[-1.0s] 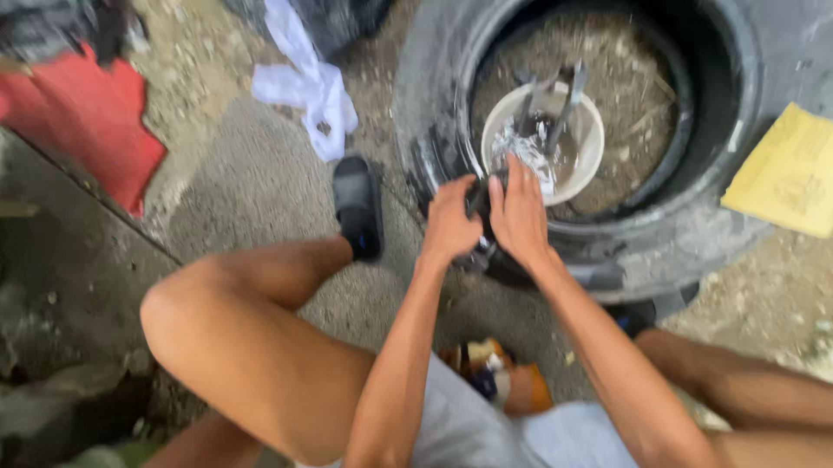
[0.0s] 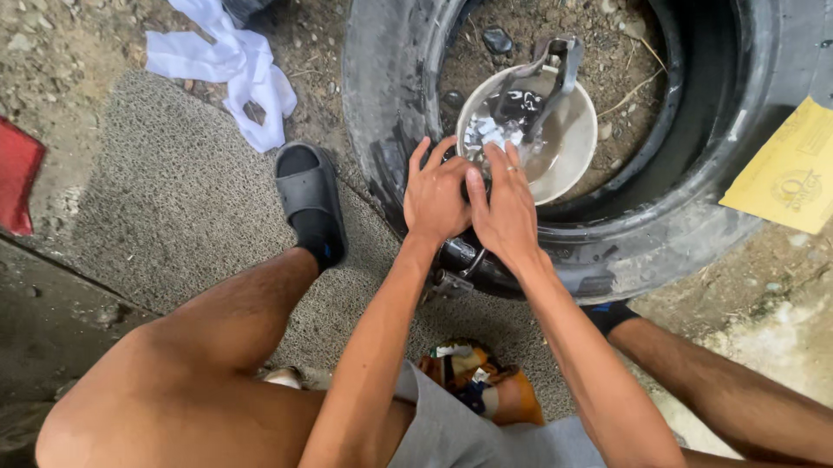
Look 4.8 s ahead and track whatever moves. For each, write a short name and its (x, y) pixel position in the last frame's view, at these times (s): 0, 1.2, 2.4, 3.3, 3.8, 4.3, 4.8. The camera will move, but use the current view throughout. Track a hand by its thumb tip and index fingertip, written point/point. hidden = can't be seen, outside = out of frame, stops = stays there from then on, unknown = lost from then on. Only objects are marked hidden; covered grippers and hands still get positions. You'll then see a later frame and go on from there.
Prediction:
dark metal bracket with curved rod: (463, 247) (470, 211) (473, 219) (470, 208) (469, 203) (476, 210) (475, 213)
small dark piece of sandpaper: hidden (551, 178) (516, 187) (512, 172) (510, 164) (530, 142) (507, 135)
left hand: (478, 187)/(479, 175) (455, 191)/(459, 155) (493, 198)/(485, 160) (492, 175)/(473, 125) (493, 195)/(474, 152) (503, 202)/(480, 152) (501, 205)/(481, 166)
right hand: (473, 182)/(495, 149) (534, 181)/(532, 155) (503, 172)/(514, 173) (462, 101)/(469, 93) (498, 161)/(500, 158) (514, 138)/(524, 135) (493, 117)/(485, 130)

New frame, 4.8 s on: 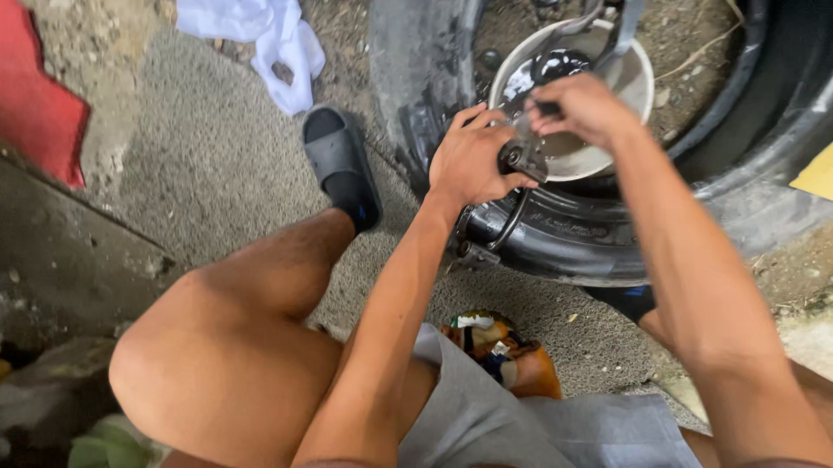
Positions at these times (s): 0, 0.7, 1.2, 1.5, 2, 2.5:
small dark piece of sandpaper: (548, 108) (533, 117) (547, 125) (575, 149) (582, 138) (588, 128)
left hand: (536, 190)/(515, 144) (537, 188)/(522, 133) (539, 187)/(521, 136) (540, 180)/(519, 125) (509, 171)/(495, 132) (497, 149)/(497, 136)
right hand: (533, 88)/(523, 102) (522, 125)/(525, 119) (523, 140)/(518, 128) (552, 150)/(551, 137) (558, 138)/(544, 117) (590, 123)/(584, 109)

